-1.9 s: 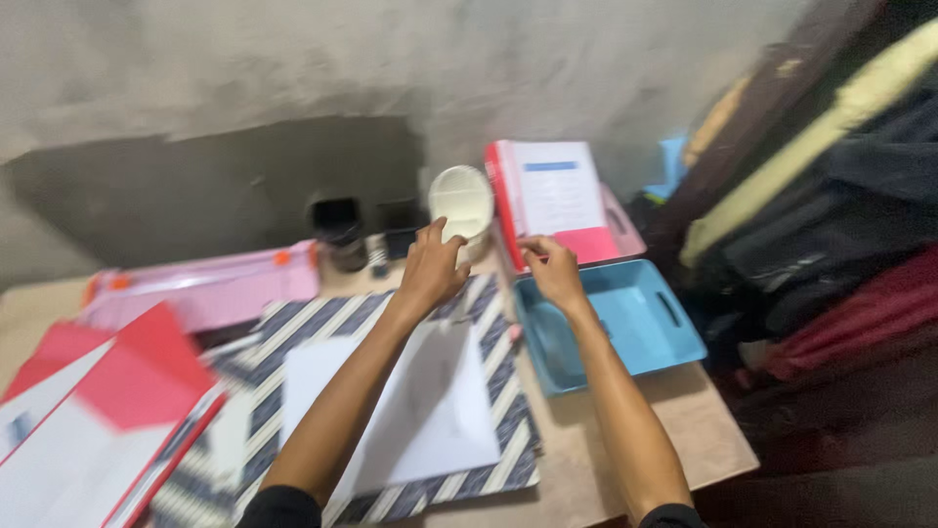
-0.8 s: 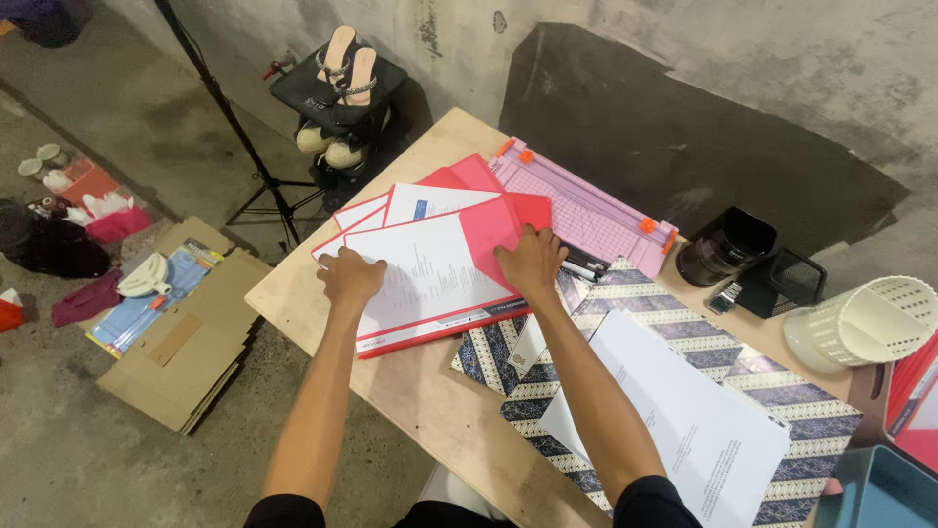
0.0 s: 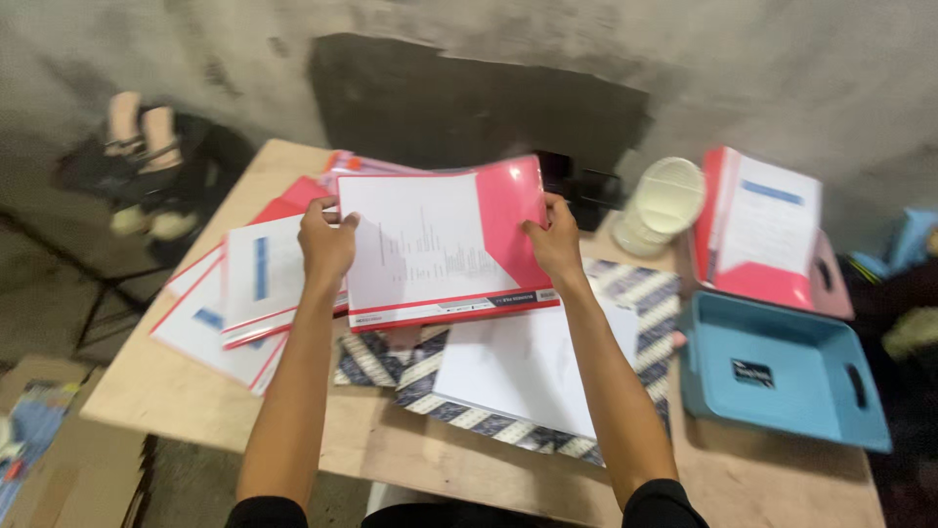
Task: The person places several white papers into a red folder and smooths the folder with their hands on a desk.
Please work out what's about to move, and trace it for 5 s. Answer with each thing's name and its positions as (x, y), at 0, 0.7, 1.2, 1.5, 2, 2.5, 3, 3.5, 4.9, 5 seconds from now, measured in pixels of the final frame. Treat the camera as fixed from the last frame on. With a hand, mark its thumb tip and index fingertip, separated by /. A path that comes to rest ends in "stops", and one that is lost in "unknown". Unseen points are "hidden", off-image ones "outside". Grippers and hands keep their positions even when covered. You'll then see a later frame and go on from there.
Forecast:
red folder with clear cover: (447, 243) (535, 292) (540, 293) (540, 293) (540, 293) (540, 293) (536, 290) (535, 282) (557, 258) (549, 276)
white printed form sheets: (422, 239) (519, 283) (520, 283) (520, 283) (520, 283) (520, 283) (518, 281) (518, 273) hidden hidden
left hand: (355, 217)/(339, 204) (490, 258)/(477, 223) (534, 288)/(522, 256) (540, 295)/(484, 240) (533, 306)/(539, 278) (526, 284)/(470, 242) (489, 282)/(456, 239) (466, 246)/(452, 241) (468, 228)/(466, 224) (457, 259)/(463, 257)
right hand: (523, 223)/(534, 199) (585, 282)/(608, 256) (537, 289)/(541, 261) (552, 295)/(583, 262) (548, 306)/(548, 278) (566, 300)/(594, 269) (572, 305)/(612, 271) (571, 300)/(612, 270) (651, 274)/(646, 264) (639, 298)/(626, 284)

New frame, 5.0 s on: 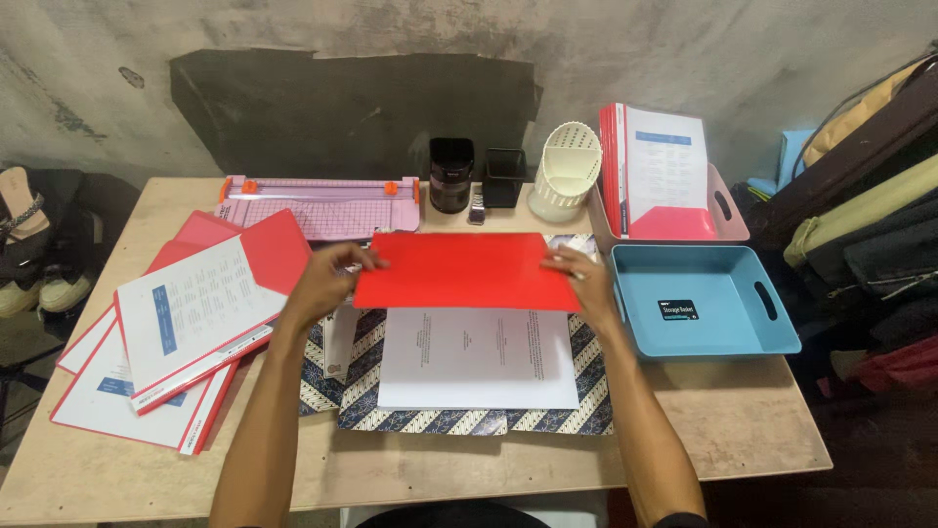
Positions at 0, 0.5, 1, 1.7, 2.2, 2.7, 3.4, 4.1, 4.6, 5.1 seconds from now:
red folder with clear cover: (465, 271) (461, 294) (461, 294) (461, 294) (461, 294) (461, 294) (460, 301) (465, 265) (465, 293) (464, 298)
white printed form sheets: hidden hidden hidden hidden hidden hidden hidden (443, 259) (444, 287) (449, 291)
left hand: (369, 274)/(374, 271) (444, 259)/(441, 234) (466, 278)/(432, 241) (459, 280)/(448, 247) (457, 290)/(424, 256) (432, 288)/(388, 259) (396, 282)/(394, 275) (392, 286)/(398, 270) (353, 319)/(406, 296) (457, 274)/(456, 247)
right hand: (558, 274)/(543, 263) (498, 253)/(498, 231) (471, 278)/(484, 245) (476, 287)/(488, 251) (471, 302)/(486, 269) (501, 289)/(533, 257) (527, 285)/(566, 254) (551, 278)/(549, 264) (542, 277)/(535, 266) (472, 274)/(474, 246)

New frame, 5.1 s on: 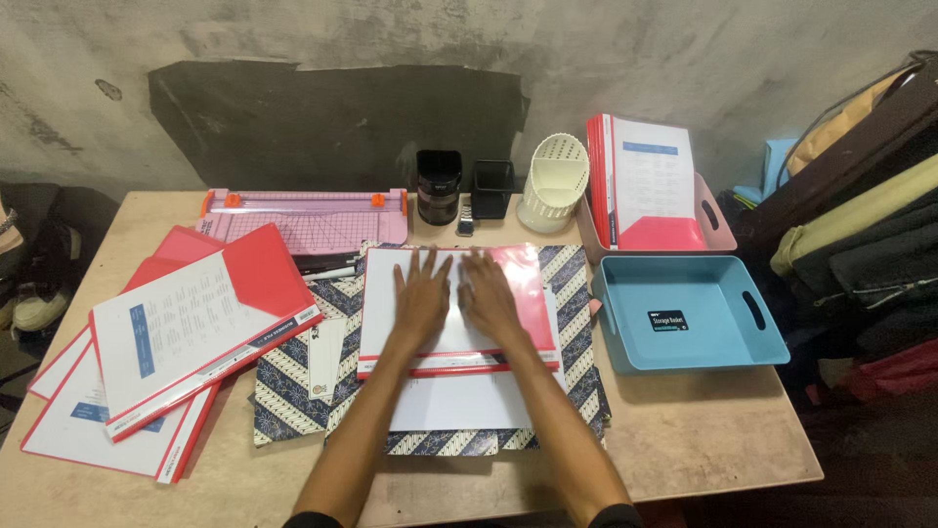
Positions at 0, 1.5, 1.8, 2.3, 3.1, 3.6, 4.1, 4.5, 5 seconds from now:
left hand: (448, 285)/(447, 258) (416, 278)/(382, 254) (414, 277)/(382, 254) (398, 271)/(352, 242) (366, 317)/(384, 310) (456, 309)/(453, 274) (462, 314)/(425, 268) (434, 303)/(408, 267) (451, 277)/(446, 252)
right hand: (464, 285)/(465, 256) (515, 287)/(540, 259) (517, 283)/(536, 263) (524, 262)/(523, 243) (581, 329)/(542, 311) (477, 301)/(472, 278) (471, 312)/(487, 273) (505, 306)/(525, 273) (457, 279)/(459, 254)

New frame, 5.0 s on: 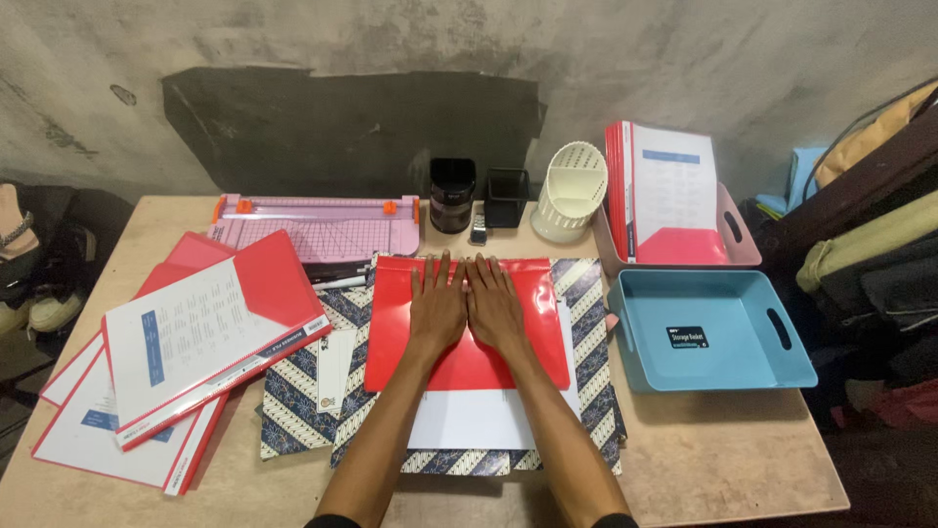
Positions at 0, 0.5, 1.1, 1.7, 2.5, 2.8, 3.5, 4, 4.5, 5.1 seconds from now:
red folder with clear cover: (465, 323) (465, 323) (475, 304) (475, 288) (470, 317) stops
white printed form sheets: hidden hidden hidden (450, 280) (455, 309) stops
left hand: (464, 288)/(459, 261) (467, 293)/(410, 249) (412, 244)/(412, 238) (408, 312)/(420, 303) (476, 329)/(465, 291) (463, 325)/(424, 278) (465, 292)/(463, 265) (473, 291)/(423, 247) (438, 280)/(392, 251) (427, 267)/(379, 237)
right hand: (469, 289)/(472, 263) (512, 290)/(531, 258) (561, 264)/(572, 239) (575, 292)/(569, 286) (478, 333)/(475, 300) (480, 333)/(505, 287) (472, 294)/(474, 266) (507, 280)/(518, 251) (518, 290)/(551, 255) (536, 254)/(531, 248)

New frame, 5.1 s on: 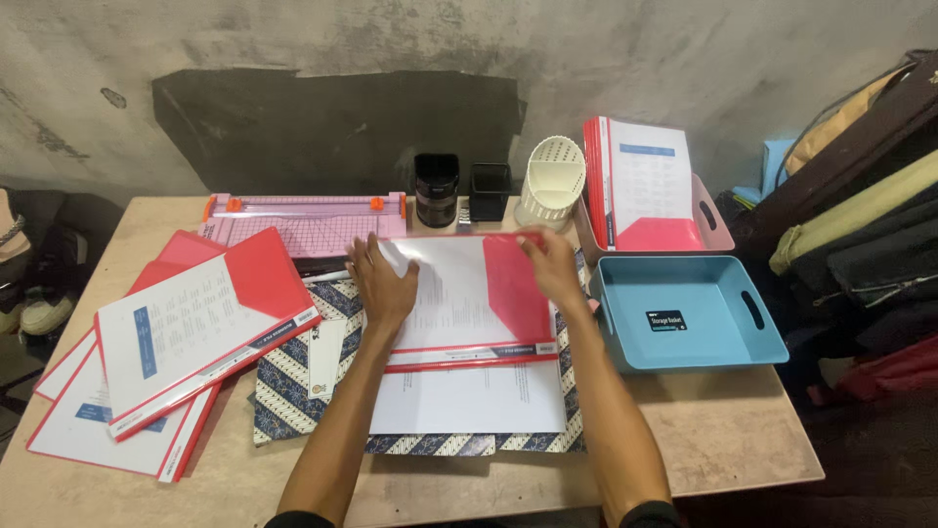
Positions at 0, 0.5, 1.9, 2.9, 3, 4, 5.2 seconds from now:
red folder with clear cover: (463, 299) (415, 203) (470, 306) (454, 317) (451, 318) stops
white printed form sheets: (444, 293) hidden (480, 289) (467, 301) (466, 300) (463, 289) (461, 300)
left hand: (417, 259)/(369, 231) (414, 194)/(414, 194) (297, 282)/(281, 278) (442, 284)/(409, 261) (439, 283)/(419, 254) (425, 276)/(406, 250) (321, 268)/(271, 247)
right hand: (521, 242)/(517, 237) (462, 288)/(453, 265) (525, 285)/(532, 262) (512, 285)/(528, 259) (512, 284)/(521, 261) (511, 279)/(515, 255) (470, 295)/(469, 264)

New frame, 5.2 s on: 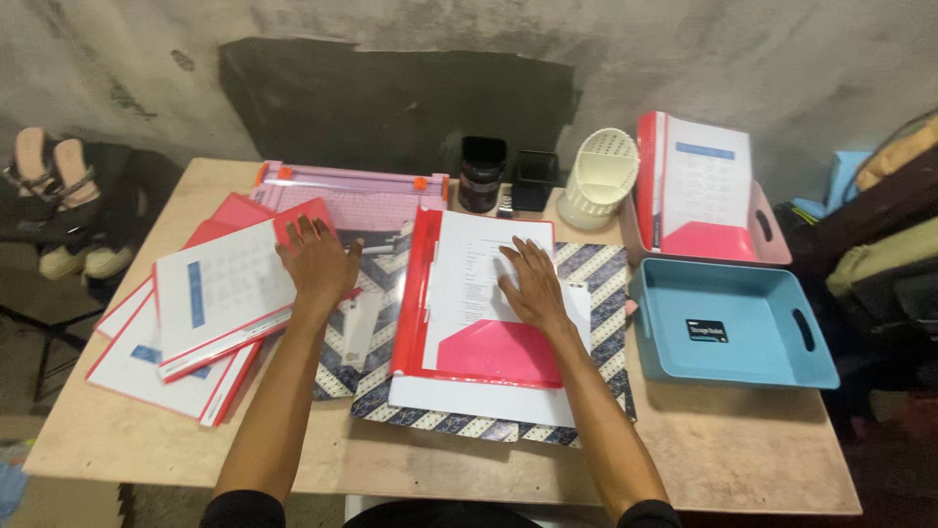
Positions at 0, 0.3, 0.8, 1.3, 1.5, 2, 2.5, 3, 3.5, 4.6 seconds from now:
red folder with clear cover: (478, 301) (477, 300) (490, 304) (486, 297) (492, 297) (495, 277) (493, 288) (480, 304) (480, 304) (497, 245)
white printed form sheets: (490, 285) (490, 285) (490, 285) (490, 285) (490, 285) (508, 262) (513, 296) (496, 312) (496, 312) hidden
left hand: (359, 242)/(314, 219) (349, 257)/(304, 247) (441, 225)/(448, 223) (476, 277)/(472, 246) (451, 275)/(432, 260) (467, 241)/(463, 223) (491, 235)/(494, 210) (488, 274)/(491, 248) (456, 264)/(442, 234) (430, 268)/(431, 262)
right hand: (502, 280)/(504, 249) (482, 287)/(483, 256) (512, 262)/(527, 230) (535, 275)/(540, 268) (539, 296)/(537, 269) (546, 276)/(580, 216) (566, 251)/(583, 219) (493, 275)/(497, 249) (528, 281)/(547, 250) (585, 269)/(581, 263)

